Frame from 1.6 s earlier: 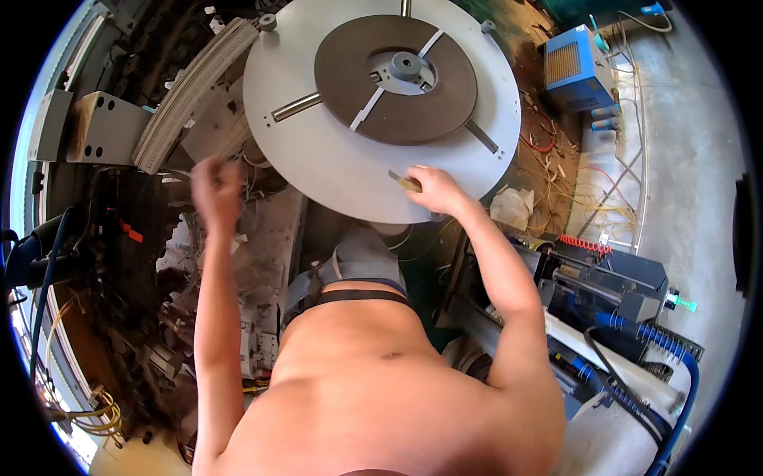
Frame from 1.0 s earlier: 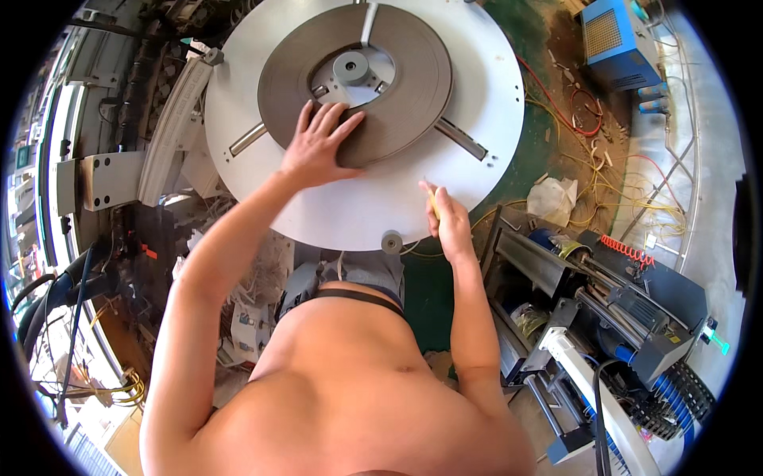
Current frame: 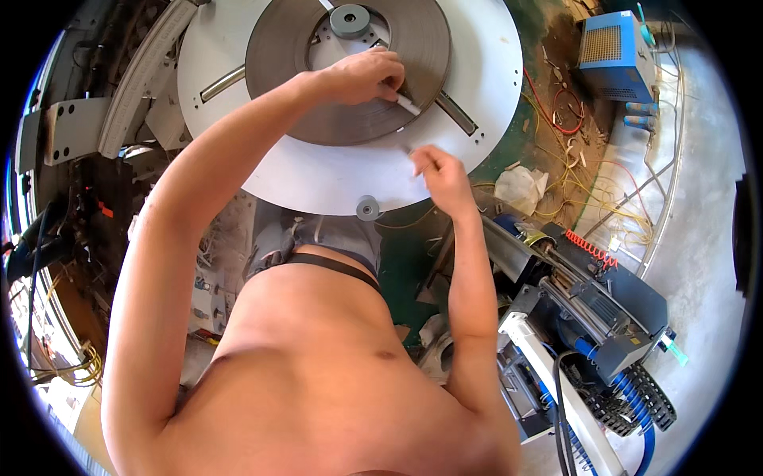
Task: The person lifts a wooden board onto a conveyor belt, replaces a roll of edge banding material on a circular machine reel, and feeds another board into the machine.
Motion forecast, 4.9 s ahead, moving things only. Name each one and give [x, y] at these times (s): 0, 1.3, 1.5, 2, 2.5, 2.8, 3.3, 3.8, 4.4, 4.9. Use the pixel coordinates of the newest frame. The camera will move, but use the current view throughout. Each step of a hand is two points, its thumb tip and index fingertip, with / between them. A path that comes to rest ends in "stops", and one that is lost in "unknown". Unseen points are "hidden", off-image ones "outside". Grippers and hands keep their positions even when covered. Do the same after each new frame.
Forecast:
brown edge banding roll: [348, 59] [342, 62] [349, 62] [322, 68] [344, 52] [362, 48] [361, 19] [333, 44] [335, 54] [337, 49]
yellow utility knife: [416, 156] [371, 38] [297, 84] [175, 210] [207, 172] [448, 178] [450, 175] [412, 112] [379, 158] [378, 57]
white binding strap: [407, 104] [390, 24] [314, 64] [176, 194] hidden hidden hidden hidden hidden hidden
white binding strap: [325, 5] [325, 5] [325, 5] [325, 5] [325, 5] [325, 5] [372, 57] [382, 90] [388, 100] [373, 88]
left hand: [388, 104]/[386, 94] [366, 138]/[354, 76] [370, 139]/[360, 77] [318, 214]/[312, 189] [312, 148]/[315, 108] [367, 147]/[379, 86] [385, 98]/[400, 61] [365, 94]/[385, 82] [374, 96]/[373, 87] [353, 78]/[341, 59]
right hand: [420, 157]/[417, 163] [366, 20]/[366, 36] unknown

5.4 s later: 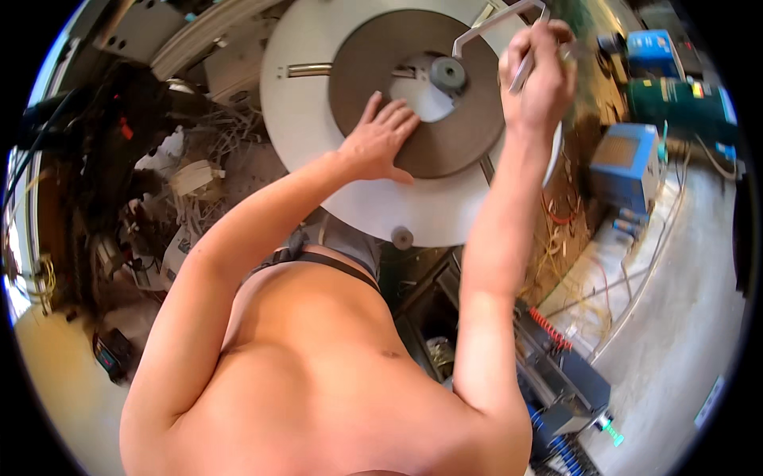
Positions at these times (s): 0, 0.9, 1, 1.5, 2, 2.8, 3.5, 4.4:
brown edge banding roll: [417, 93] [419, 84] [420, 83] [418, 82] [415, 66] [408, 83] [399, 89] [329, 72]
yellow utility knife: [563, 52] [340, 134] [410, 169] [400, 217] [396, 216] [396, 216] [396, 216] hidden
left hand: [409, 175]/[417, 116] [407, 190]/[421, 176] [395, 189]/[415, 179] [370, 169]/[373, 165] [311, 158]/[300, 157] [176, 107]/[169, 108] [153, 92]/[151, 88] [179, 137]/[176, 139]
right hand: [544, 32]/[543, 36] [347, 131]/[349, 124] [426, 158]/[422, 153] [407, 215]/[403, 207] [397, 158]/[400, 142] [407, 96]/[418, 96] outside [200, 63]/[195, 61]

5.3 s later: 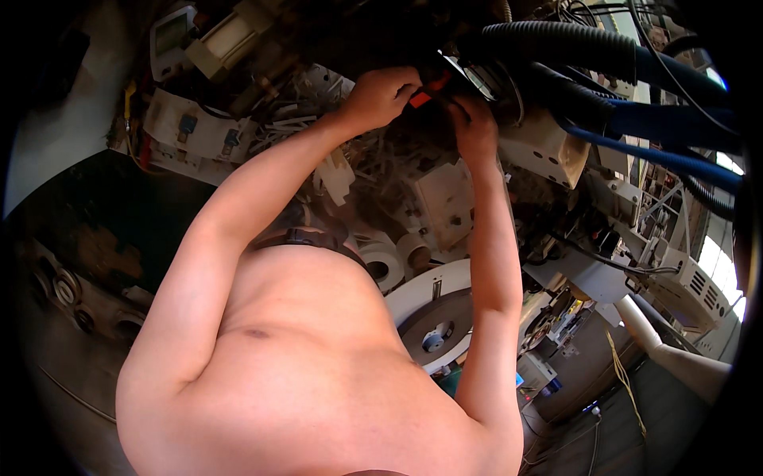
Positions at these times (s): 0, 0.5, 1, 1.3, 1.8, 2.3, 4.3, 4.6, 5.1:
left hand: [418, 87]/[420, 83] [421, 103]/[420, 85] [418, 122]/[421, 102] [429, 123]/[430, 105] [434, 133]/[437, 120] [432, 133]/[436, 117] [389, 398]/[377, 398] [424, 378]/[418, 372] [438, 328]/[433, 327]
right hand: [456, 107]/[460, 96] [452, 112]/[453, 107] [420, 72]/[423, 78] [421, 63]/[423, 53] [433, 66]/[435, 61] [431, 64]/[436, 63] [361, 383]/[359, 376] [303, 374]/[300, 372] [424, 380]/[420, 377]

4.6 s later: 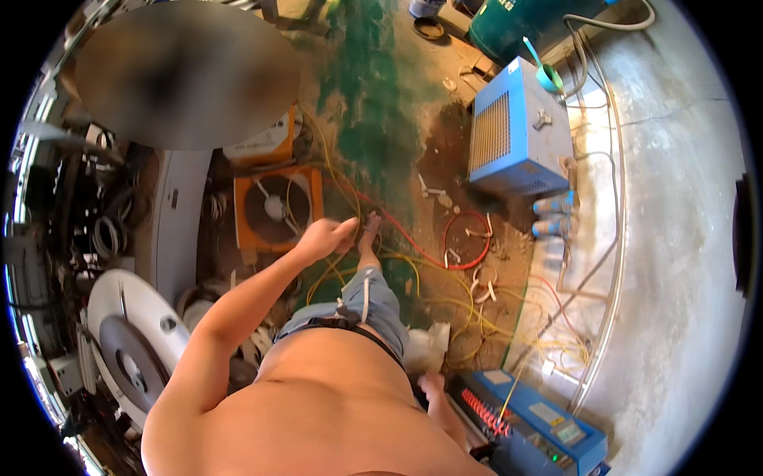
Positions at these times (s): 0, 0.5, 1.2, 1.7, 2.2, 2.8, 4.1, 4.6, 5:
left hand: [348, 228]/[342, 240] [284, 191]/[283, 205] [325, 26]/[322, 34] [321, 2]/[323, 6] outside outside outside outside outside
right hand: [425, 366]/[421, 370] [458, 132]/[454, 141] [444, 102]/[445, 107] outside outside outside outside outside [144, 2]/[145, 4]

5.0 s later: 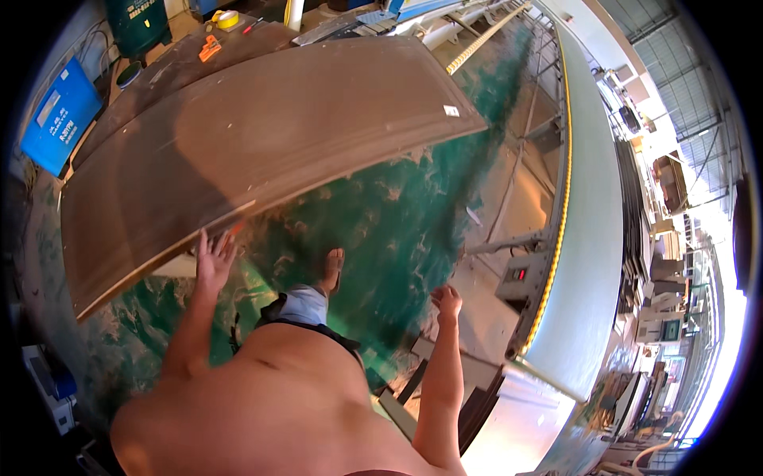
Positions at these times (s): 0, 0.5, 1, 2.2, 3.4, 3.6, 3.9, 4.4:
long brown wooden board: [262, 143] [283, 147] [311, 151] [343, 132] [365, 100] [361, 102] [351, 111] [370, 94]
left hand: [204, 236]/[218, 233] [186, 255]/[191, 250] [227, 318]/[231, 317] [273, 354]/[278, 353] [332, 235]/[335, 235] [331, 248]/[336, 245] [251, 357]/[253, 347] [252, 342]/[255, 344]
right hand: [444, 288]/[440, 285] [469, 137]/[463, 144] [457, 106]/[459, 110] [456, 93]/[456, 98] [460, 74]/[457, 81] [446, 92]/[446, 98] [423, 120]/[423, 128] [426, 117]/[427, 127]

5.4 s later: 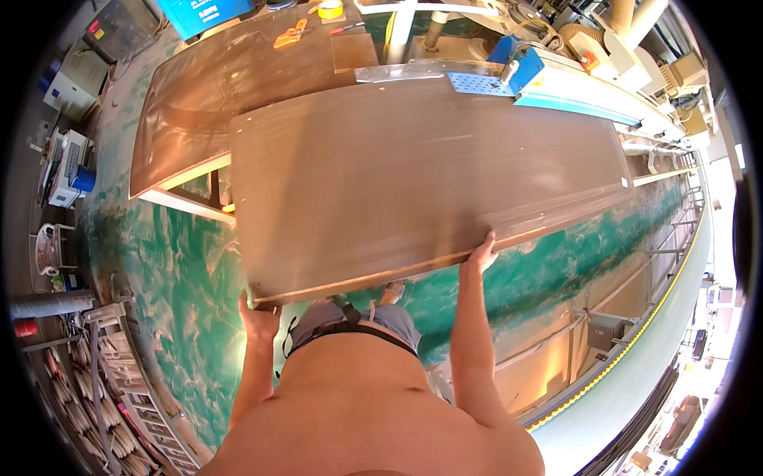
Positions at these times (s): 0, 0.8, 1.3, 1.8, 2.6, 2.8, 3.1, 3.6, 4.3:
long brown wooden board: [417, 178] [444, 181] [481, 171] [531, 165] [587, 247] stops
short brown wooden board: hidden hidden hidden hidden outside outside outside outside [232, 468]
left hand: [244, 291]/[262, 287] [227, 294]/[235, 299] [234, 279]/[237, 281] [289, 221]/[292, 223] [340, 256]/[346, 250] [346, 278]/[343, 275] [317, 411]/[324, 407] [298, 460]/[309, 460] [302, 458]/[304, 441]
right hand: [495, 233]/[493, 240] [397, 261]/[409, 267] [438, 258]/[440, 266] [476, 252]/[473, 255] [262, 399]/[260, 396] [246, 433]/[246, 429] [233, 466]/[231, 468] [233, 453]/[232, 456] [171, 431]/[168, 416]

